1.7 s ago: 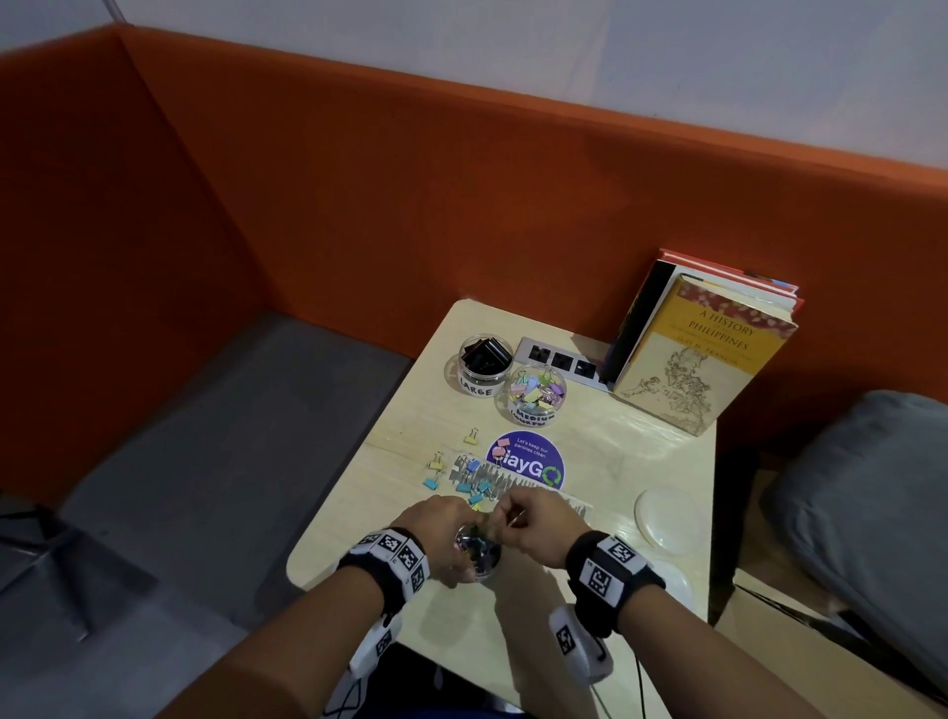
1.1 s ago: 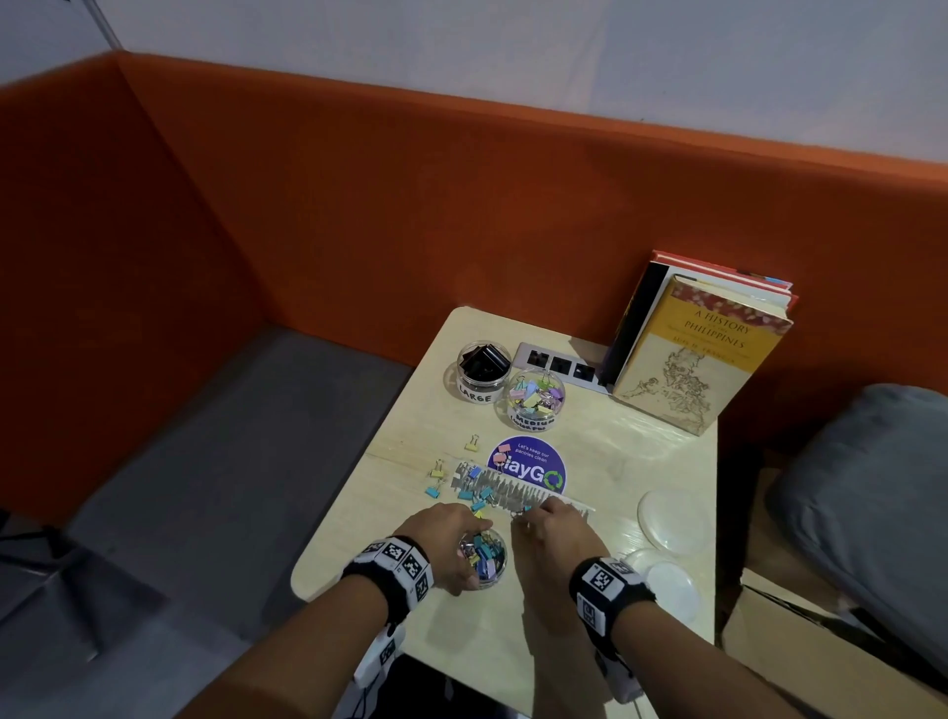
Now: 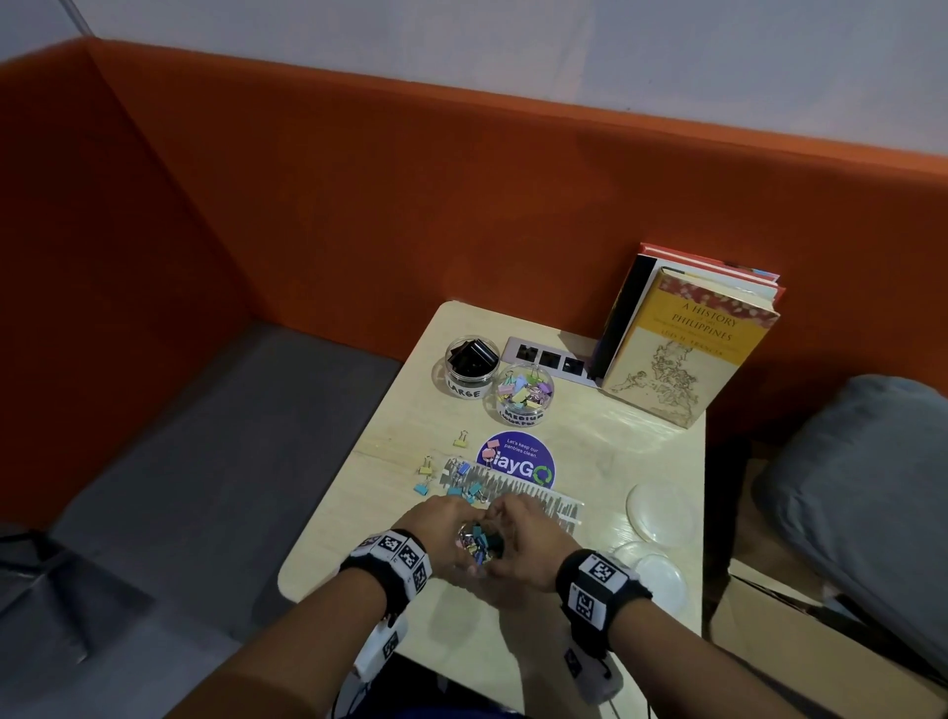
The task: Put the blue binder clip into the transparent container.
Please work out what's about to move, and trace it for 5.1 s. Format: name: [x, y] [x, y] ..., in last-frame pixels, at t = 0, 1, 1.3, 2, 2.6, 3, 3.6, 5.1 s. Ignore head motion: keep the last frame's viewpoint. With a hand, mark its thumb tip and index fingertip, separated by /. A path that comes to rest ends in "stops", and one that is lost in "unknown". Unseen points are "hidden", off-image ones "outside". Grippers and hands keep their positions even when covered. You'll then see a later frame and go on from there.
small transparent container: [477, 544] [515, 535] [511, 534] [510, 533] [506, 533] [502, 535] [498, 532] [492, 535]
left hand: [475, 568]/[486, 526] [421, 491]/[432, 493] [435, 478]/[445, 483] [503, 505]/[527, 497] [426, 515]/[442, 503] [444, 498]/[452, 494] [450, 482]/[458, 485] [482, 553]/[509, 498]
right hand: [484, 568]/[491, 519] [502, 562]/[518, 499] [502, 563]/[516, 500] [506, 562]/[514, 497] [499, 564]/[511, 499] [496, 563]/[508, 499] [491, 563]/[503, 498] [581, 540]/[579, 529]

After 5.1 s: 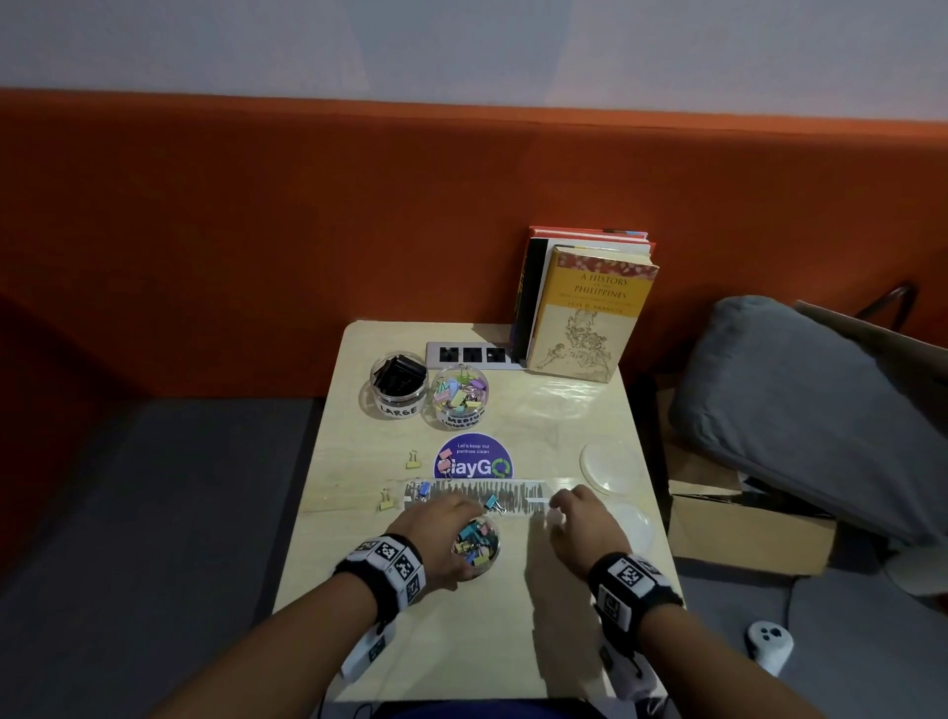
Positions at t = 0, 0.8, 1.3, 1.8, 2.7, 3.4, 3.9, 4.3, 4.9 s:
small transparent container: [476, 544] [474, 544] [474, 544] [474, 544] [466, 548] [456, 545] [469, 542] [475, 537] [481, 539]
left hand: [472, 566]/[480, 503] [471, 570]/[475, 508] [470, 572]/[477, 511] [473, 567]/[476, 506] [463, 570]/[466, 511] [453, 566]/[463, 521] [414, 521]/[417, 491] [361, 535]/[377, 521] [473, 507]/[485, 493]
right hand: [557, 516]/[551, 506] [535, 548]/[538, 547] [517, 532]/[509, 519] [543, 531]/[542, 535] [490, 518]/[477, 504] [460, 545]/[457, 501] [470, 565]/[465, 505] [482, 561]/[474, 503] [481, 564]/[473, 502]

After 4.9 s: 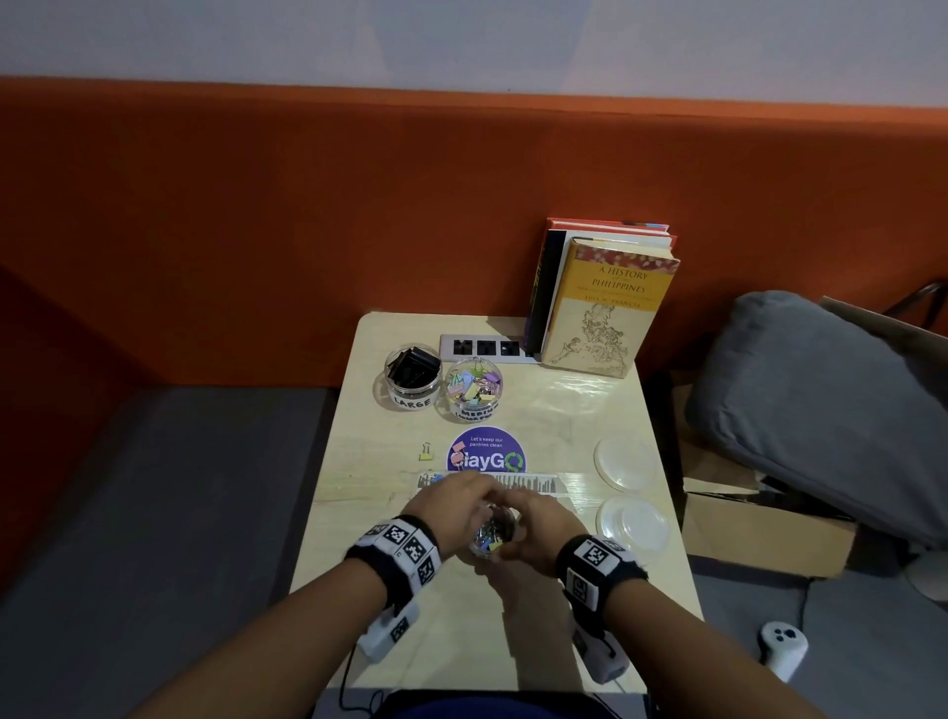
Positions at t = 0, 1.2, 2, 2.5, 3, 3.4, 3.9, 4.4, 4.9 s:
left hand: [486, 501]/[499, 487] [433, 519]/[429, 517] [414, 513]/[429, 493] [423, 521]/[425, 507] [420, 502]/[422, 498] [467, 514]/[486, 481] [421, 533]/[422, 521] [481, 520]/[485, 493] [416, 489]/[435, 469]

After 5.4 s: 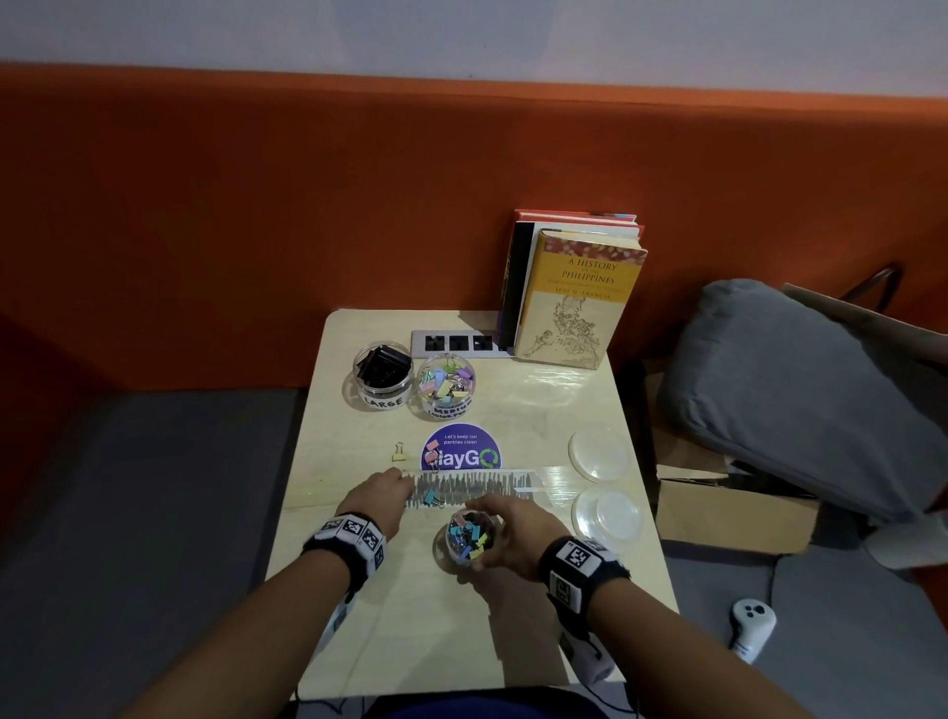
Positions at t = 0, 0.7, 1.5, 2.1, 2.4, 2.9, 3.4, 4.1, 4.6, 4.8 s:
small transparent container: [471, 537] [472, 531] [465, 531] [466, 529] [466, 530] [465, 530] [466, 528] [400, 522] [370, 523] [370, 521]
left hand: [390, 500]/[403, 488] [469, 538]/[478, 507] [380, 489]/[405, 446] [383, 468]/[379, 465] [375, 468]/[379, 458] [443, 473]/[449, 467] [459, 535]/[470, 485] [396, 550]/[398, 488] [369, 549]/[367, 485] [374, 538]/[369, 480]
right hand: [479, 566]/[471, 505] [474, 557]/[468, 505] [474, 558]/[466, 497] [473, 560]/[467, 498] [472, 560]/[465, 498] [473, 559]/[465, 498] [469, 559]/[462, 501] [478, 506]/[466, 493] [428, 503]/[427, 493] [440, 499]/[440, 493]

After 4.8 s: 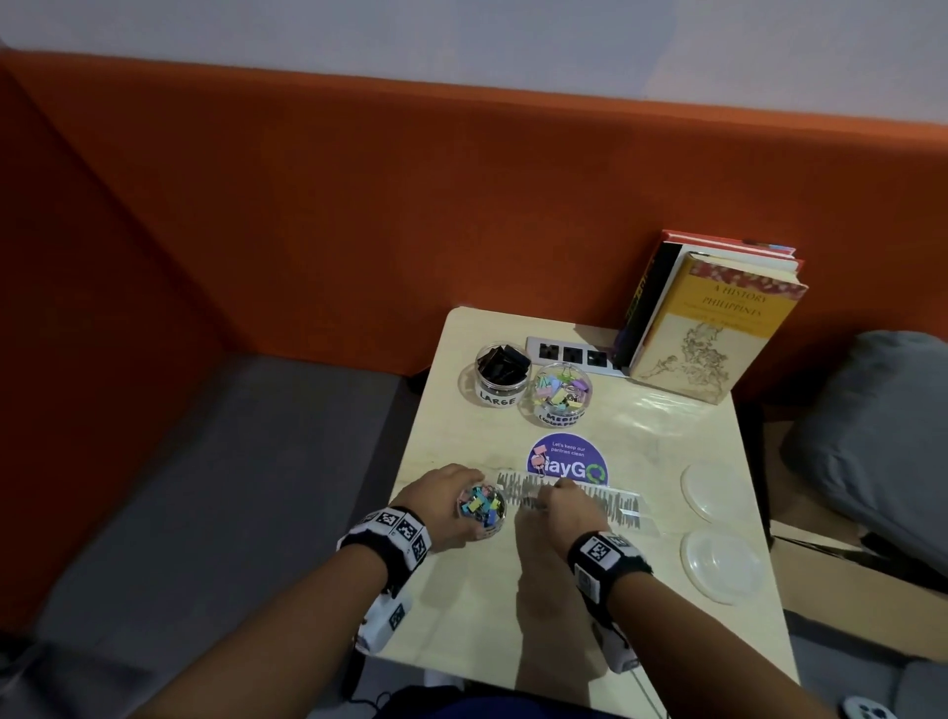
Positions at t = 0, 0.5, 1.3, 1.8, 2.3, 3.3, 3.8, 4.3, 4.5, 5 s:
small transparent container: [480, 508] [493, 514] [485, 515] [481, 524] [479, 515] [479, 502] [476, 500] [476, 507] [479, 508] [505, 525]
pink binder clip: [539, 457] [539, 457] [539, 457] [539, 457] [539, 457] [540, 462] [491, 489] [484, 489] [481, 489] hidden
left hand: [483, 525]/[481, 470] [496, 535]/[496, 480] [491, 535]/[482, 484] [487, 549]/[479, 493] [478, 532]/[483, 478] [476, 519]/[479, 467] [476, 522]/[480, 469] [475, 527]/[480, 474] [477, 528]/[480, 473] [509, 548]/[512, 489]
right hand: [546, 503]/[544, 497] [547, 498]/[550, 503] [514, 489]/[517, 491] [503, 502]/[502, 497] [558, 489]/[553, 491] [547, 470]/[543, 464] [496, 501]/[490, 488] [485, 483]/[485, 474] [509, 478]/[503, 477] [563, 519]/[544, 506]

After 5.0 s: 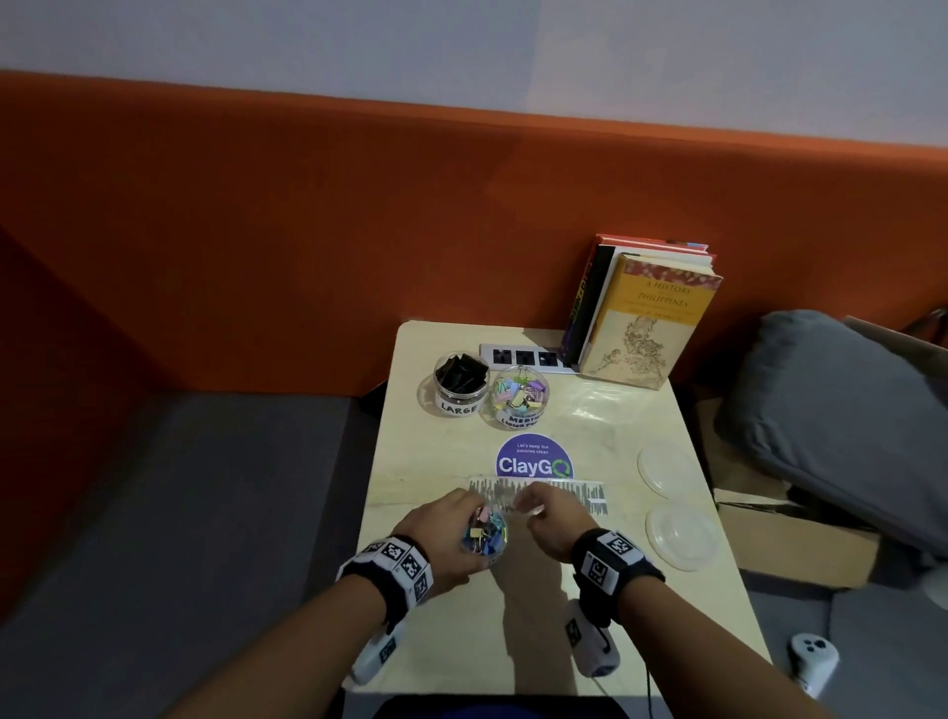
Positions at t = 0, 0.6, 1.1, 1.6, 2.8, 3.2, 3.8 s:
small transparent container: [484, 532] [540, 524] [534, 526] [529, 528] [540, 520] [582, 469] [599, 405]
small clear round lid: [692, 537] [682, 525] [552, 508] [529, 519] [539, 513] [581, 460] [598, 396]
left hand: [492, 554]/[486, 496] [541, 547]/[534, 487] [528, 550]/[528, 506] [529, 547]/[527, 518] [520, 507]/[521, 501] [555, 483]/[565, 448] [560, 447]/[582, 410]
right hand: [538, 517]/[519, 507] [671, 524]/[673, 504] [546, 534]/[531, 483] [529, 534]/[516, 516] [545, 526]/[545, 496] [596, 479]/[583, 455] [611, 431]/[595, 396]

